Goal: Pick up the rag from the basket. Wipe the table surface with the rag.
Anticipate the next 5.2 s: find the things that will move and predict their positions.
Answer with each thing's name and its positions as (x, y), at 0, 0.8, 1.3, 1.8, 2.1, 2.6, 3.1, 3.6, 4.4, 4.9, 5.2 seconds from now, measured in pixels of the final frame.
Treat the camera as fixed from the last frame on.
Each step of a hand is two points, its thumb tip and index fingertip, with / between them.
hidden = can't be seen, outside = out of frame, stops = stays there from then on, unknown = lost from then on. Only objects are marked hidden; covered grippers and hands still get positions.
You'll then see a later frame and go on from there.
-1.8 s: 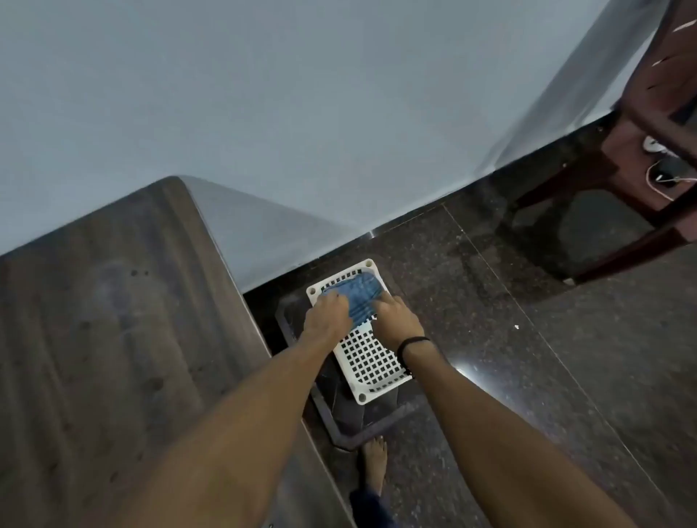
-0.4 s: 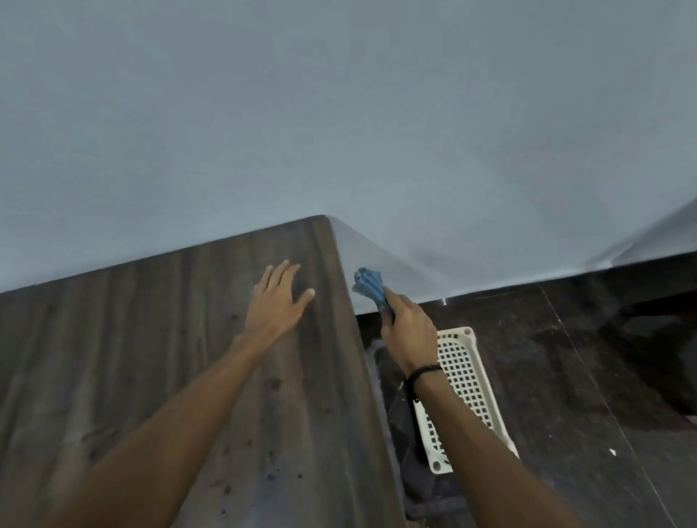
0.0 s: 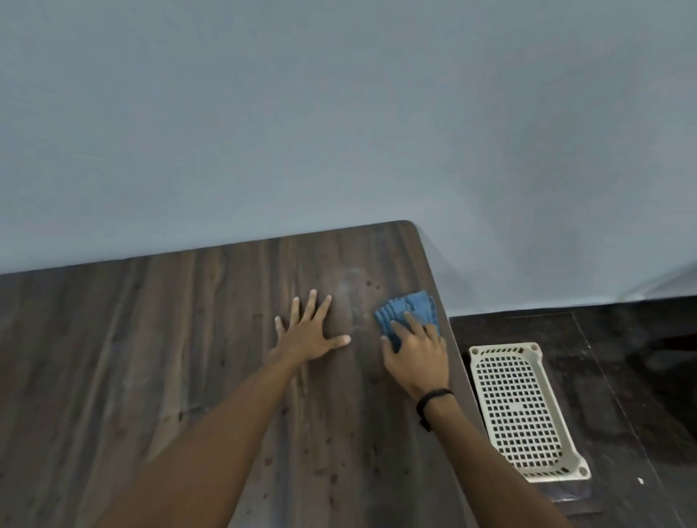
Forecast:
blue rag: (406, 314) (388, 301) (416, 249) (386, 233) (386, 236) (401, 244) (378, 233) (409, 229) (388, 244) (416, 274) (421, 292)
left hand: (350, 338)/(327, 296) (341, 324)/(322, 269) (339, 318)/(323, 256) (338, 318)/(324, 255) (338, 319)/(324, 256) (339, 318)/(325, 255) (338, 318)/(325, 254) (339, 318)/(324, 255) (339, 318)/(325, 254) (339, 320)/(325, 254) (357, 360)/(341, 290)
right hand: (386, 342)/(395, 325) (377, 321)/(378, 293) (401, 260)/(410, 240) (373, 248)/(379, 227) (371, 251)/(377, 229) (389, 257)/(396, 236) (365, 244)/(371, 226) (395, 237)/(403, 221) (375, 259)/(381, 239) (400, 287)/(409, 266) (406, 307)/(414, 283)

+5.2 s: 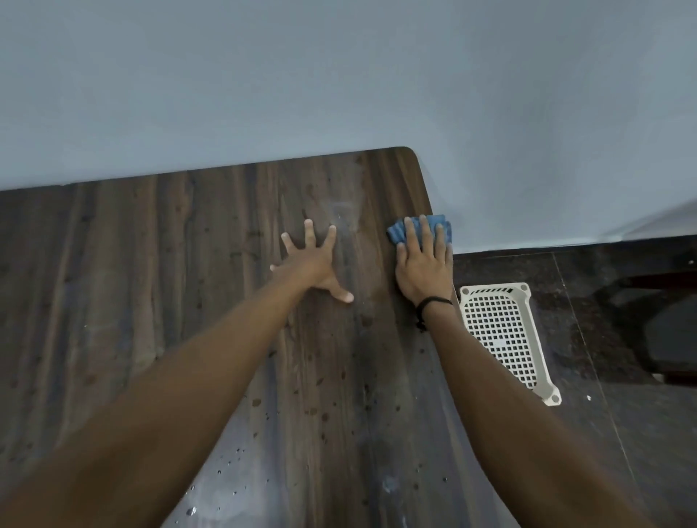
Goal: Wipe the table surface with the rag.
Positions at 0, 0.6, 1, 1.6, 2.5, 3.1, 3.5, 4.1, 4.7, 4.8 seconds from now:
blue rag: (419, 231) (425, 246) (415, 267) (431, 280) (417, 348) (438, 314) (430, 399) (432, 444) (448, 486) (453, 424)
left hand: (349, 303)/(330, 228) (350, 309)/(334, 228) (351, 313)/(332, 231) (351, 382)/(332, 290) (351, 386)/(331, 295) (368, 464)/(346, 362) (369, 463)/(346, 361) outside/(349, 417) stops
right hand: (403, 247)/(413, 221) (414, 263)/(418, 235) (400, 287)/(404, 257) (415, 304)/(417, 274) (412, 375)/(403, 340) (435, 339)/(424, 306) (435, 431)/(413, 397) (430, 485)/(411, 444) (462, 519)/(430, 490) (452, 458)/(433, 420)

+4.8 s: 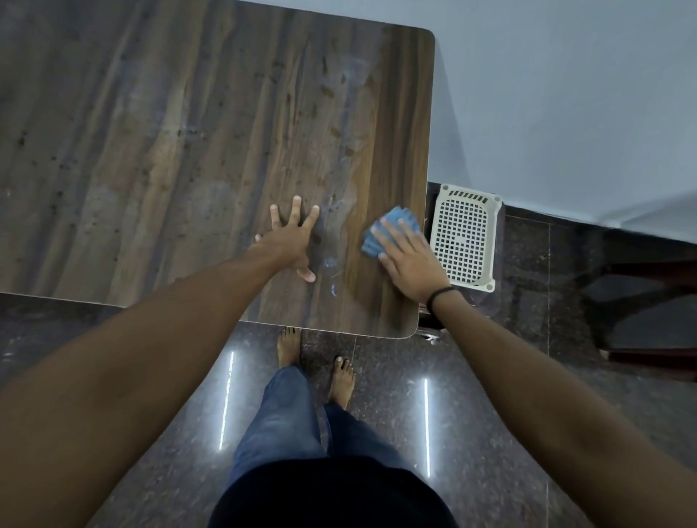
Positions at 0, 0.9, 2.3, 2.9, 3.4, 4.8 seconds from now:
blue rag: (391, 231) (366, 247) (331, 276) (349, 223) (346, 199) (356, 137)
left hand: (312, 284)/(313, 210) (287, 292)/(274, 218) (288, 291)/(276, 217) (274, 293)/(271, 217) (271, 265)/(278, 191) (257, 218)/(272, 153)
right hand: (382, 254)/(376, 227) (353, 267)/(353, 239) (330, 302)/(314, 280) (337, 245)/(335, 218) (331, 218)/(334, 191) (342, 152)/(346, 127)

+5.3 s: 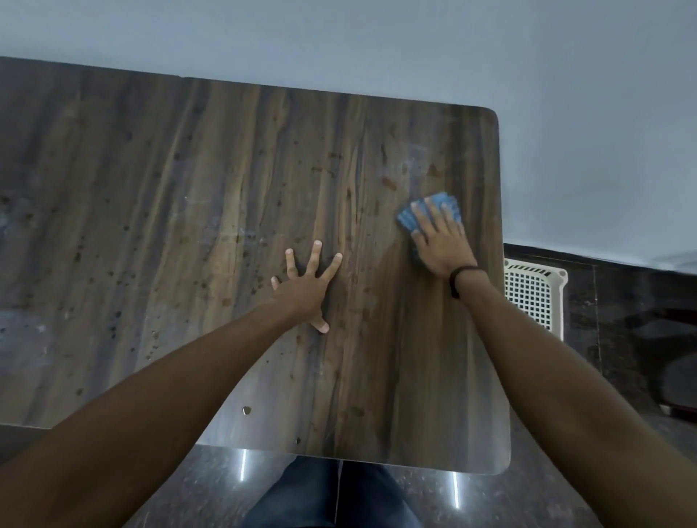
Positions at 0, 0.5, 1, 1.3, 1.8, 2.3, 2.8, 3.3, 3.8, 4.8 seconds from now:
blue rag: (429, 213) (431, 186) (428, 183) (437, 154) (436, 129) (435, 110) (412, 111) (435, 112) (412, 130) (392, 122)
left hand: (324, 334)/(336, 257) (334, 326)/(339, 252) (372, 238)/(366, 171) stops
right hand: (416, 231)/(417, 204) (417, 201)/(418, 177) (414, 200)/(416, 174) (426, 172)/(423, 150) (424, 145)/(425, 124) (421, 122)/(426, 101) (395, 121)/(403, 101) (411, 118)/(424, 101) (399, 145)/(402, 123) (384, 133)/(377, 114)

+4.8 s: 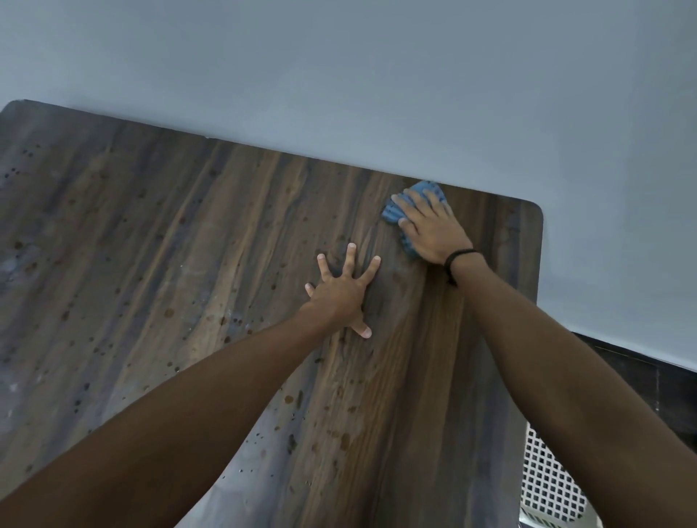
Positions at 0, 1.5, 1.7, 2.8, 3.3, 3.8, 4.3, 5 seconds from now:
blue rag: (414, 207) (355, 370) (382, 296) (331, 429) (321, 467) (332, 451) (343, 467) outside
left hand: (365, 338)/(376, 259) (311, 337)/(329, 253) (310, 335)/(329, 253) (289, 397)/(293, 317) (275, 433)/(283, 340) (259, 472)/(278, 375) (239, 517)/(267, 417) (240, 515)/(266, 415)
right hand: (403, 218)/(398, 194) (343, 399)/(340, 363) (372, 322)/(366, 292) (309, 458)/(317, 416) (297, 492)/(312, 449) (308, 474)/(323, 433) (314, 486)/(332, 446) outside

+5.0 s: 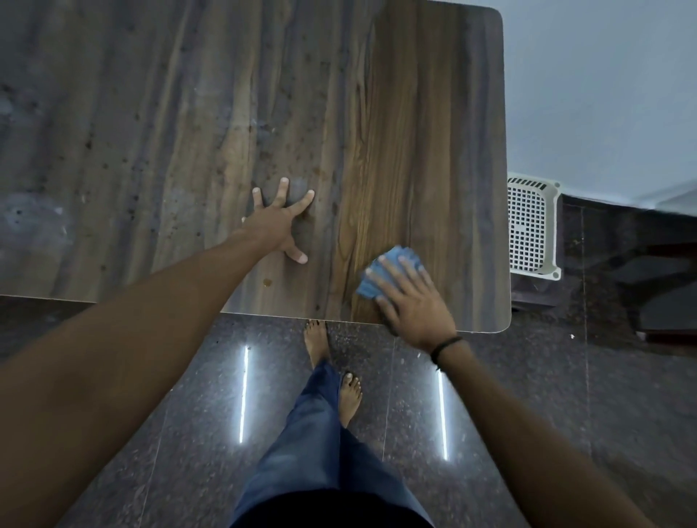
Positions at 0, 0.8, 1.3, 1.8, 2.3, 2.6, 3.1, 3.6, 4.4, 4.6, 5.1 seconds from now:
blue rag: (389, 272) (346, 251) (341, 227) (342, 197) (313, 242) (328, 212) (333, 196) (335, 236) (348, 131) (346, 141) (346, 149)
left hand: (305, 265)/(309, 193) (300, 264)/(304, 191) (288, 257)/(291, 187) (269, 244)/(268, 173) (269, 245)/(268, 172) (268, 243)/(269, 173) (269, 243)/(269, 171) (269, 243)/(268, 170) (289, 168)/(285, 104) (285, 175)/(284, 108) (286, 173)/(282, 107)
right hand: (381, 295)/(375, 266) (332, 273)/(333, 243) (325, 249)/(327, 220) (327, 218)/(329, 190) (305, 270)/(295, 241) (325, 236)/(310, 212) (330, 220)/(320, 196) (326, 263)/(323, 234) (335, 150)/(335, 125) (329, 159)/(335, 132) (328, 166)/(334, 140)

